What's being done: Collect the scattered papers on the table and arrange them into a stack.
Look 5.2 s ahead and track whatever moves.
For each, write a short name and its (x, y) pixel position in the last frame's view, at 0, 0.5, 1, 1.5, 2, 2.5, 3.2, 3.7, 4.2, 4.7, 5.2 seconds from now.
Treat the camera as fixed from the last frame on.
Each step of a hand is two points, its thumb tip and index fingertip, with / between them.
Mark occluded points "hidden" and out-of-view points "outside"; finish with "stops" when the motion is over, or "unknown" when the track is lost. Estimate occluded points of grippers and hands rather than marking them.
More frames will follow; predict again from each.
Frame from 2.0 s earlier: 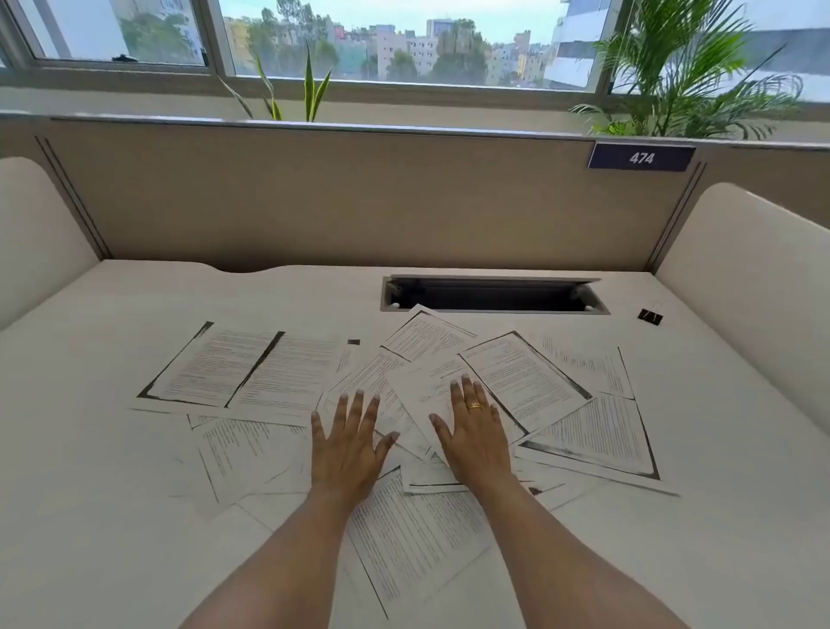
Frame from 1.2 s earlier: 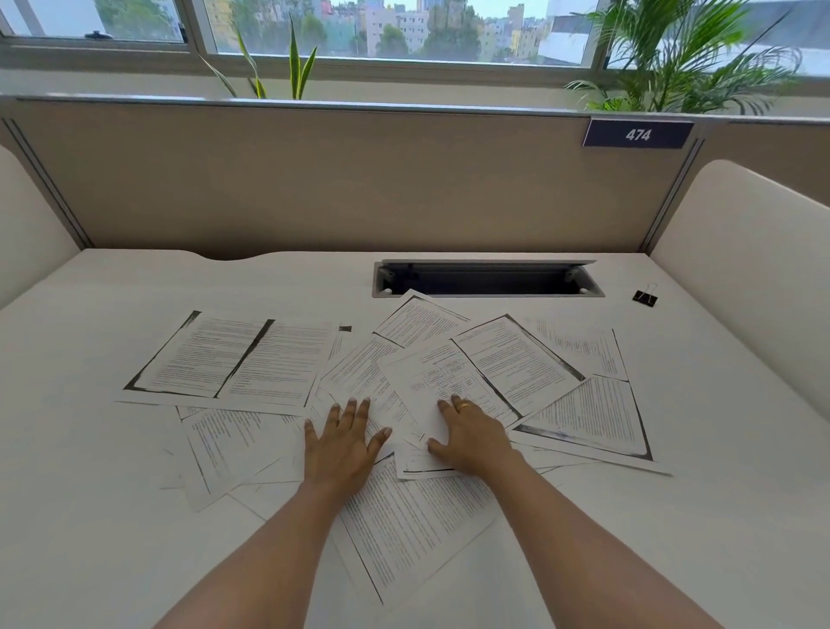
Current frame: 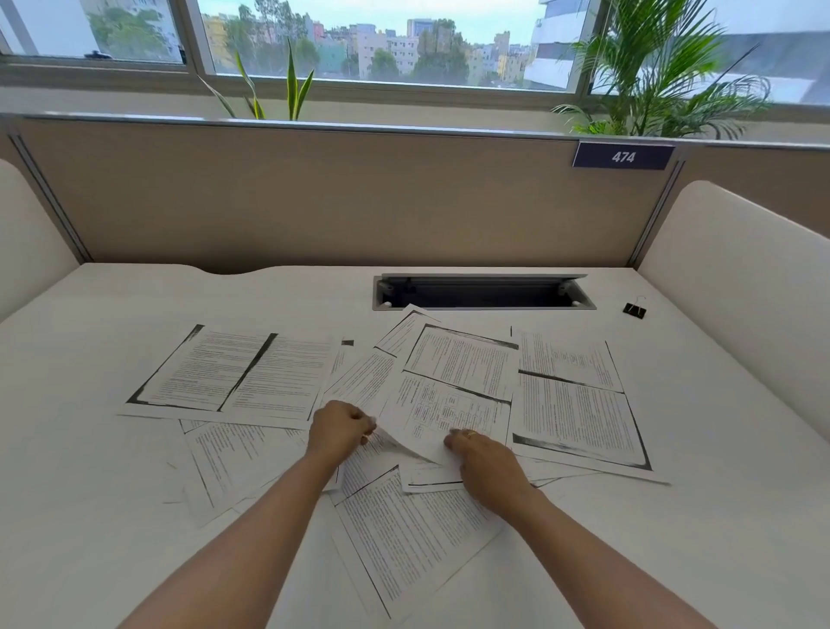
printed sheet with handwritten tables: (451, 389) (447, 388) (446, 387) (415, 390) (414, 421) (434, 430) (434, 424) (432, 422) (433, 422) (432, 421) (425, 421)
printed sheet with thick black center stripe: (246, 372) (246, 372) (246, 372) (246, 372) (246, 372) (246, 372) (246, 372) (245, 373) (245, 373) (243, 373) (275, 389)
left hand: (374, 417)/(375, 429) (363, 409)/(360, 416) (372, 415)/(374, 418) (411, 463)/(417, 467) (351, 441)/(354, 456) (335, 437)/(332, 449) (309, 437)/(287, 403) (304, 422)/(279, 409) (307, 420)/(284, 418) (284, 418)/(282, 419) (331, 371)/(330, 387)
right hand: (465, 448)/(444, 426) (444, 472)/(434, 450) (445, 467)/(441, 453) (443, 435)/(431, 436) (498, 478)/(483, 459) (532, 458)/(516, 425) (523, 463)/(524, 433) (519, 460)/(520, 429) (519, 458)/(519, 431) (517, 459)/(518, 432) (522, 451)/(511, 429)

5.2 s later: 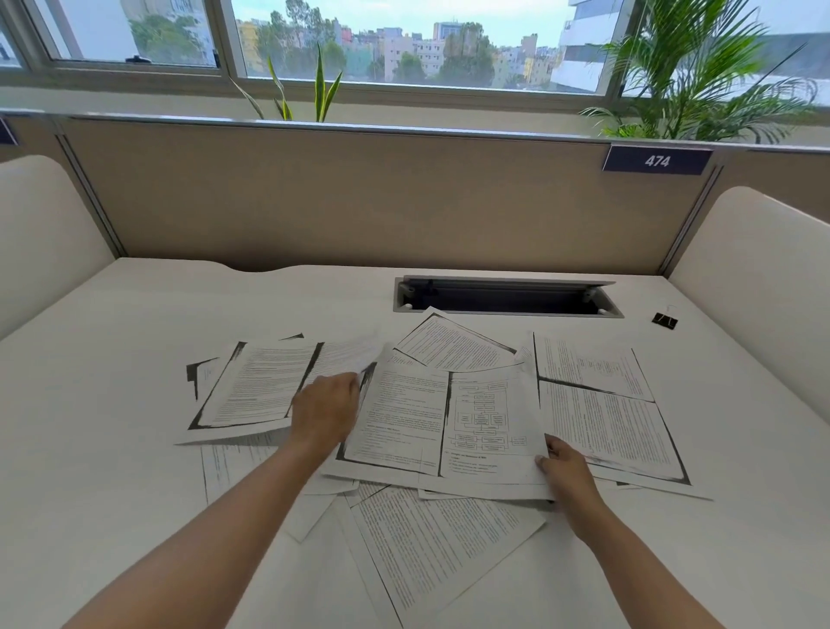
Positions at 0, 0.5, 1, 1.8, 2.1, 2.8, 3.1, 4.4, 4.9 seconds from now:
printed sheet with handwritten tables: (444, 425) (501, 446) hidden hidden hidden hidden hidden hidden hidden
printed sheet with thick black center stripe: (296, 386) (399, 436) (422, 433) (423, 434) (423, 434) (436, 422) (449, 407) stops
printed text sheet with black corner: (233, 467) (233, 467) (233, 467) (233, 467) (230, 442) (225, 439) (225, 435) (241, 417) (236, 421)
left hand: (351, 372)/(349, 387) (467, 430)/(467, 465) (452, 439)/(449, 428) (273, 486)/(262, 427) (276, 470)/(265, 423) (288, 461)/(272, 423) (299, 457)/(267, 425) (355, 429)/(317, 421) (302, 401)/(299, 424)
right hand: (543, 461)/(532, 438) (521, 455)/(504, 449) (507, 468)/(506, 449) (513, 466)/(511, 450) (512, 466)/(511, 451) (519, 467)/(518, 449) (525, 464)/(521, 448) stops

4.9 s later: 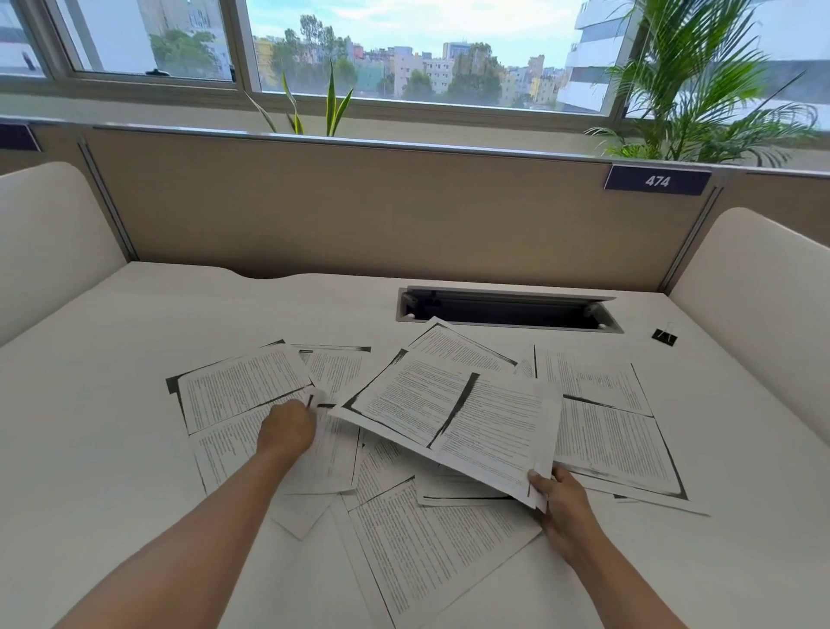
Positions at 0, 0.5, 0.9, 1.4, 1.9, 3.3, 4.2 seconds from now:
printed sheet with thick black center stripe: (451, 412) (421, 429) hidden hidden hidden hidden hidden
printed text sheet with black corner: (250, 411) (327, 440) (401, 465) (393, 471) (414, 451) (452, 423) (458, 443)
printed sheet with gray rectangle: (333, 389) (333, 389) (333, 389) (333, 389) (333, 389) (333, 389) (297, 409)
left hand: (305, 406)/(301, 428) (372, 374)/(374, 388) (434, 385)/(447, 401) (427, 412)/(418, 427) (335, 410)/(291, 407) (370, 427)/(361, 415) (275, 460)/(214, 443)
right hand: (524, 473)/(523, 454) (506, 470)/(507, 449) (482, 476)/(481, 464) (474, 491)/(476, 473) (504, 486)/(495, 461) (516, 450)/(513, 442) (514, 467)/(521, 456)

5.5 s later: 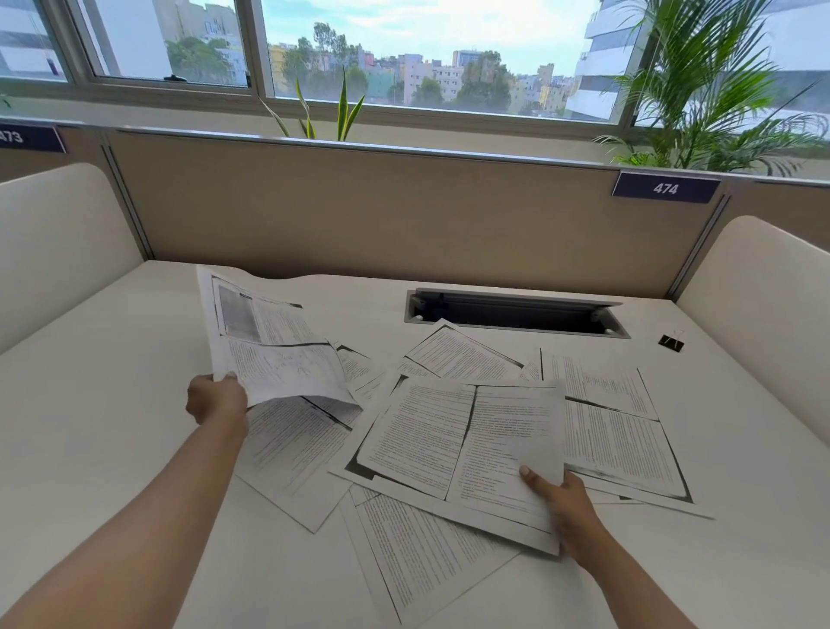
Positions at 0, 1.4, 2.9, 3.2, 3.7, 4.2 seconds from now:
printed text sheet with black corner: (462, 446) (496, 471) hidden hidden hidden hidden
printed sheet with gray rectangle: (270, 345) (389, 413) (446, 413) (453, 394) (448, 424) (448, 416)
left hand: (229, 379)/(222, 382) (434, 458)/(437, 466) (365, 427)/(367, 401) (369, 399)/(366, 374) (377, 447)/(367, 406) (372, 426)/(369, 410)
right hand: (519, 468)/(522, 458) (514, 452)/(506, 453) (526, 480)/(507, 447) (514, 446)/(519, 422) (516, 466)/(516, 435) (506, 452)/(517, 436)

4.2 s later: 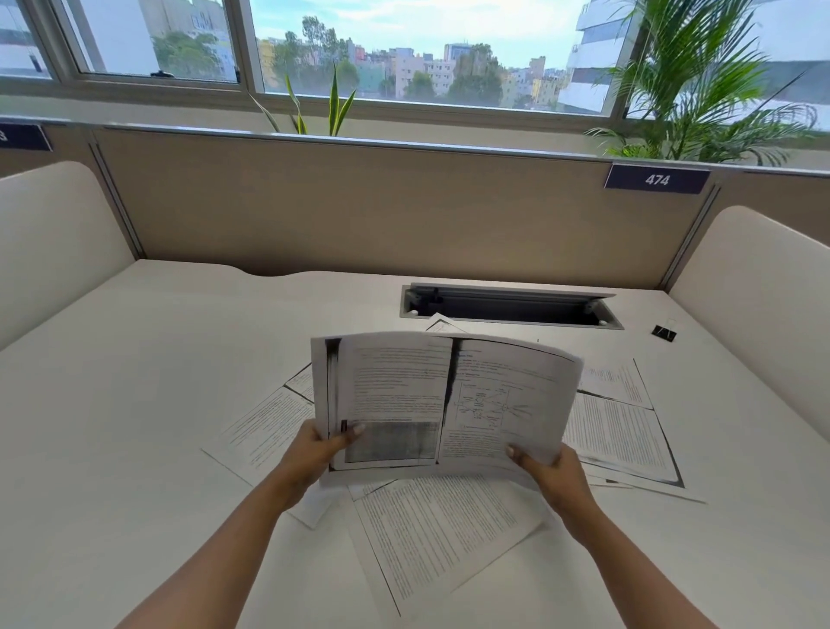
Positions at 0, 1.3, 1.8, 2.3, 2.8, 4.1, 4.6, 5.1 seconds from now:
printed sheet with gray rectangle: (445, 409) (393, 416) (406, 412) (379, 429) (365, 436) hidden hidden hidden
printed sheet with text and handwritten notes: (613, 409) (604, 422) (571, 432) (507, 458) (494, 464) (419, 423) (400, 420) (404, 424)
printed sheet with dark photo: hidden (540, 414) (540, 414) (540, 414) (540, 414) (540, 414) (542, 431) (545, 429)
left hand: (369, 420)/(366, 405) (335, 442)/(327, 437) (347, 438)/(340, 432) (378, 441)/(380, 444) (383, 459)/(378, 447) (334, 440)/(336, 429) (325, 446)/(324, 437) (326, 450)/(325, 439)
right hand: (502, 443)/(513, 427) (533, 496)/(542, 485) (509, 403)/(509, 419) (433, 409)/(427, 405) (438, 404)/(421, 407) (530, 428)/(530, 420) (546, 470)/(588, 454) (546, 475)/(594, 455)

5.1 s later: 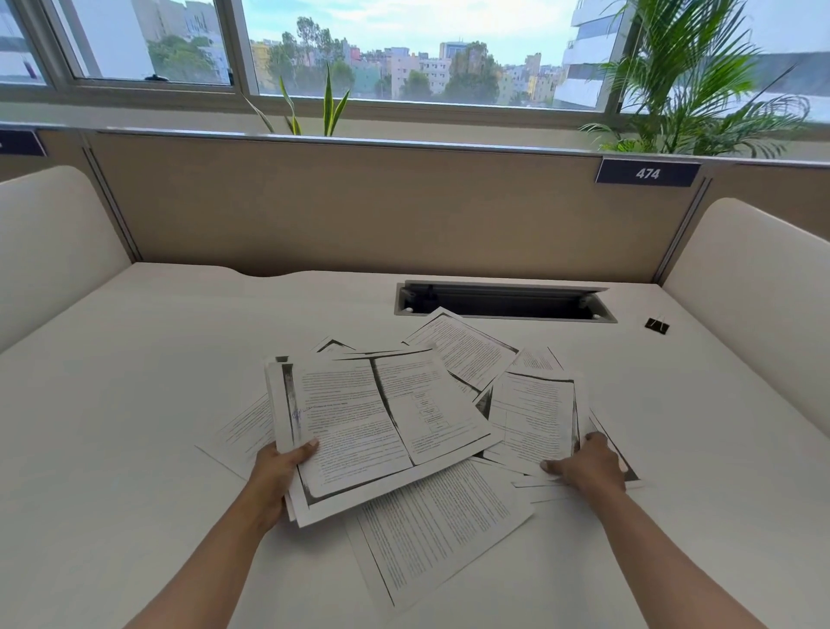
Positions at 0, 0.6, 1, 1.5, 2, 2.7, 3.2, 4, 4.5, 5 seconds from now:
printed sheet with text and handwritten notes: (390, 415) (392, 413) (394, 414) (360, 426) hidden hidden hidden hidden hidden hidden
printed sheet with dark photo: (528, 418) (535, 375) (514, 346) (513, 405) (484, 444) (459, 437) (429, 446) (422, 445) (419, 446) (414, 444)
printed sheet with gray columns: (599, 446) (599, 446) (599, 446) (599, 446) (599, 446) (599, 446) (599, 446) (599, 446) (548, 408) (546, 410)
left hand: (321, 446)/(320, 435) (321, 444)/(321, 432) (323, 443)/(322, 432) (337, 416)/(347, 415) (369, 402)/(391, 412) (383, 404)/(388, 405) (348, 434)/(357, 424) (346, 459)/(343, 441) (343, 464)/(340, 449) (338, 464)/(337, 446)
right hand: (539, 466)/(586, 447) (580, 370)/(599, 362) (550, 298)/(544, 287) (443, 310)/(426, 304) (404, 347)/(394, 337) (422, 350)/(425, 321) (471, 445)/(491, 410) (523, 445)/(544, 424) (549, 459)/(606, 446) (548, 464)/(612, 451)

